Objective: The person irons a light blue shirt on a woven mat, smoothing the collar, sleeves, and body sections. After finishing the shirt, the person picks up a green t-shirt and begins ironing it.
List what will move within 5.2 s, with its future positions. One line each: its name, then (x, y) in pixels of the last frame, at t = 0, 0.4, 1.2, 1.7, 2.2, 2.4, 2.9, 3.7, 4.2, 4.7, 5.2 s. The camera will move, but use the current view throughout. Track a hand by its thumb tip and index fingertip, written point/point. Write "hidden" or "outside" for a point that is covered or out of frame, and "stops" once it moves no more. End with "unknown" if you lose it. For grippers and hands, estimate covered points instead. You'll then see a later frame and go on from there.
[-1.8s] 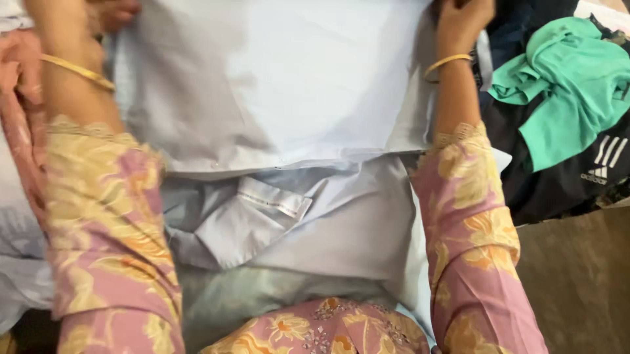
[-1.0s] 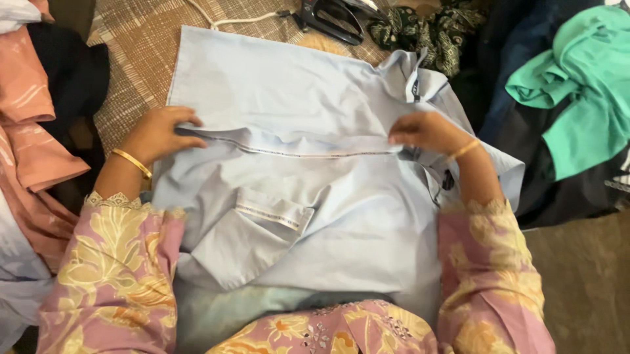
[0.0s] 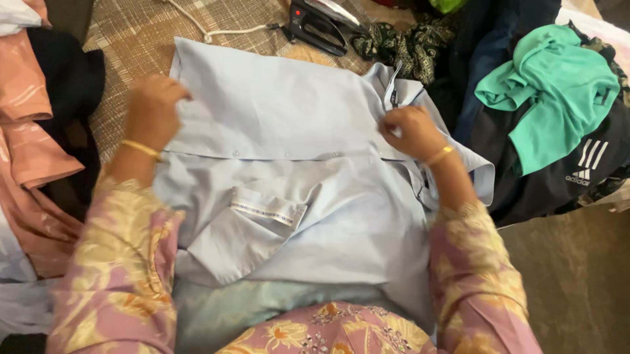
black corded iron: (321, 25) (321, 25) (321, 25) (323, 26) (277, 103) (257, 73) (247, 117) (198, 85) (196, 117) (188, 123) (295, 121)
left hand: (184, 105)/(191, 107) (209, 121)/(189, 93) (231, 115)/(211, 89) (233, 121)/(212, 93) (181, 133)/(168, 106) (175, 131)/(162, 104) (166, 127)/(162, 104) (143, 124)/(133, 97) (130, 124)/(111, 92) (128, 126)/(91, 92) (168, 138)/(132, 97)
right hand: (387, 133)/(385, 133) (310, 136)/(306, 112) (339, 78)/(342, 71) (320, 43)/(323, 32) (295, 104)/(282, 81) (270, 70)/(259, 44) (264, 117)/(246, 86) (215, 86)/(197, 49) (216, 120)/(188, 86) (214, 125)/(179, 91) (316, 119)/(299, 89)

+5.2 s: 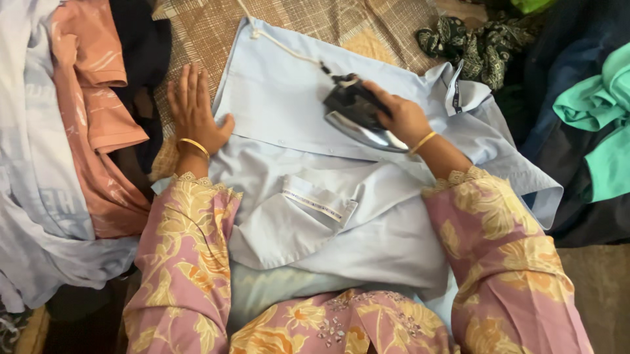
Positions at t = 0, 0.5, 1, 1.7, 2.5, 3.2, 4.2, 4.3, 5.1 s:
light blue shirt: (349, 163) (349, 163) (349, 163) (349, 163) (349, 163) (349, 163) (334, 163) (331, 162) (334, 136)
black corded iron: (362, 116) (402, 90) (322, 112) (412, 92) (382, 114) (399, 4) (400, 16) stops
left hand: (229, 116)/(202, 71) (227, 116)/(210, 73) (248, 104)/(220, 65) (301, 116)/(286, 82) (294, 111)/(275, 91) (293, 111)/(277, 93) (250, 41)/(227, 43) (243, 42)/(228, 42) (224, 74)/(191, 36)
right hand: (377, 115)/(367, 81) (408, 89)/(415, 54) (324, 115)/(314, 78) (414, 97)/(416, 64) (382, 120)/(373, 90) (370, 42)/(365, 10) (431, 100)/(445, 91) (431, 85)/(445, 74) (440, 87)/(444, 69)

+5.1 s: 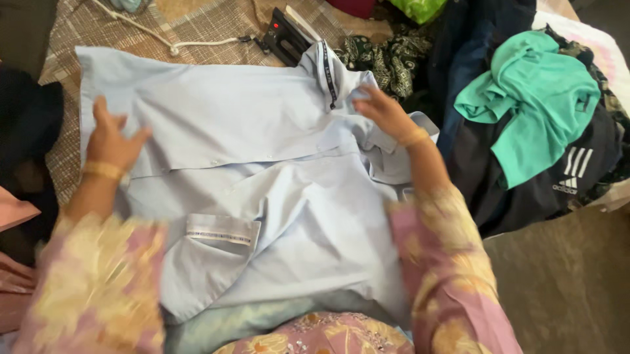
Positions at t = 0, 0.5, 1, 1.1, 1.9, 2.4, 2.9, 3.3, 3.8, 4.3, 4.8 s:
light blue shirt: (266, 175) (266, 175) (270, 175) (271, 180) (262, 190) (255, 186) (247, 184) (244, 181) (244, 184) (243, 182) (220, 157)
black corded iron: (291, 37) (291, 37) (291, 37) (291, 37) (291, 37) (291, 37) (291, 37) (291, 37) (291, 37) (291, 37) (301, 49)
left hand: (147, 135)/(105, 105) (118, 273)/(123, 284) (26, 245)/(8, 239) (11, 238)/outside (133, 219)/(125, 223) (100, 197)/(78, 187) (299, 189)/(297, 164) (302, 191)/(297, 161) (299, 190)/(298, 169) (303, 192)/(293, 160) (302, 190)/(295, 161)
right hand: (358, 111)/(359, 93) (406, 337)/(384, 273) (452, 280)/(448, 265) (449, 285)/(444, 272) (359, 171)/(369, 165) (366, 153)/(365, 148) (380, 143)/(379, 147) (388, 168)/(389, 152) (400, 158)/(398, 161) (347, 124)/(349, 125) (298, 78)/(302, 68)

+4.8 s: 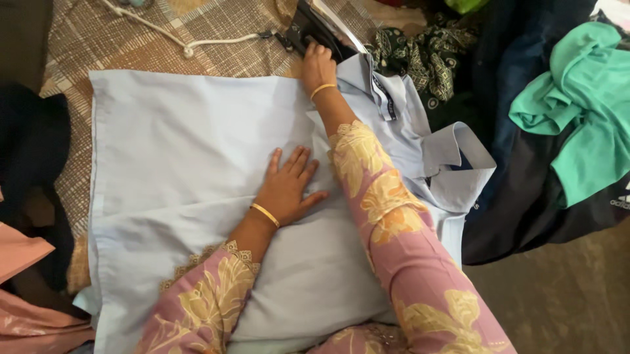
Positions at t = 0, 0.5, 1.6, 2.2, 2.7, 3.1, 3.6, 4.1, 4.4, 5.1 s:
light blue shirt: (261, 199) (261, 199) (261, 199) (261, 199) (261, 199) (261, 199) (261, 199) (261, 199) (261, 199) (300, 233)
black corded iron: (325, 31) (343, 19) (350, 161) (321, 98) (364, 114) (369, 104) (298, 114) (290, 39) stops
left hand: (324, 196)/(314, 161) (321, 184)/(303, 156) (307, 169)/(267, 133) (308, 175)/(270, 130) (307, 173)/(268, 129) (285, 165)/(252, 127) (288, 184)/(252, 126) (299, 179)/(275, 130) (286, 168)/(280, 141) (144, 201)/(79, 200)
right hand: (310, 58)/(314, 46) (362, 4)/(373, 4) (360, 148)/(359, 127) (327, 84)/(331, 66) (375, 105)/(386, 93) (375, 96)/(379, 76) (310, 103)/(309, 83) (265, 97)/(262, 69) (356, 132)/(356, 118) (425, 164)/(441, 133)

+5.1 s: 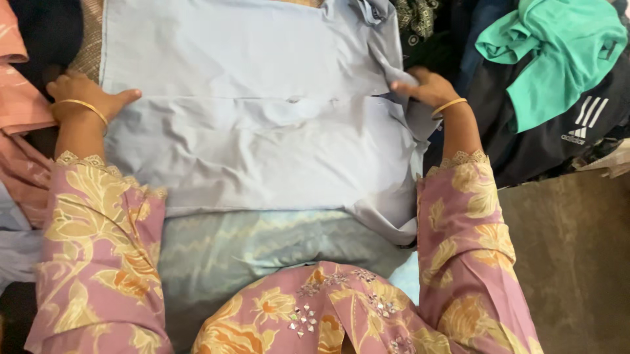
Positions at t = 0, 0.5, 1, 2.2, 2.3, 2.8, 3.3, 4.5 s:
light blue shirt: (266, 106) (270, 88) (266, 54) (264, 57) (255, 61) stops
black corded iron: outside outside outside outside outside outside outside (169, 31)
left hand: (136, 99)/(76, 87) (130, 51)/(100, 11) outside (121, 93)/(134, 89) (144, 75)/(155, 61) (218, 80)/(200, 45) (217, 81)/(198, 44) (102, 66)/(69, 41)
right hand: (392, 94)/(412, 73) (407, 66)/(415, 50) (405, 10)/outside (428, 129)/(407, 120) (391, 108)/(375, 98) (290, 1)/outside outside (184, 34)/outside

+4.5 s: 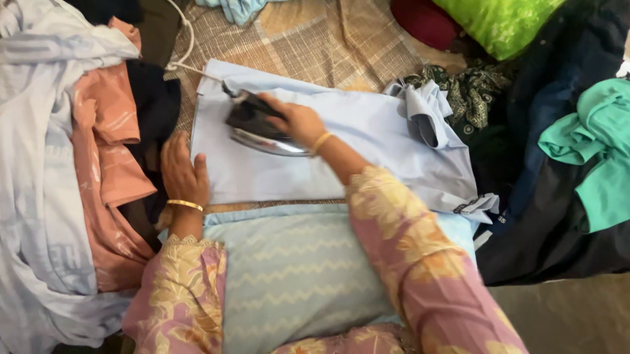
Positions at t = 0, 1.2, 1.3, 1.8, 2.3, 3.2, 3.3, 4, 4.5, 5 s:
black corded iron: (266, 125) (354, 155) (364, 153) (358, 158) (225, 118) (257, 99) (262, 106) (345, 117) (336, 168) (303, 101)
left hand: (208, 152)/(185, 133) (249, 118)/(245, 107) (251, 120)/(245, 113) (217, 83)/(213, 69) (231, 176)/(205, 150) (253, 197)/(232, 163) (252, 199)/(232, 164) (274, 187)/(261, 163) (271, 188)/(251, 154) (276, 182)/(253, 157)
right hand: (271, 122)/(265, 94) (363, 155)/(357, 124) (373, 152)/(366, 123) (367, 158)/(361, 132) (233, 116)/(222, 85) (266, 97)/(258, 64) (267, 106)/(258, 70) (353, 114)/(351, 86) (350, 168)/(339, 138) (313, 99)/(307, 68)

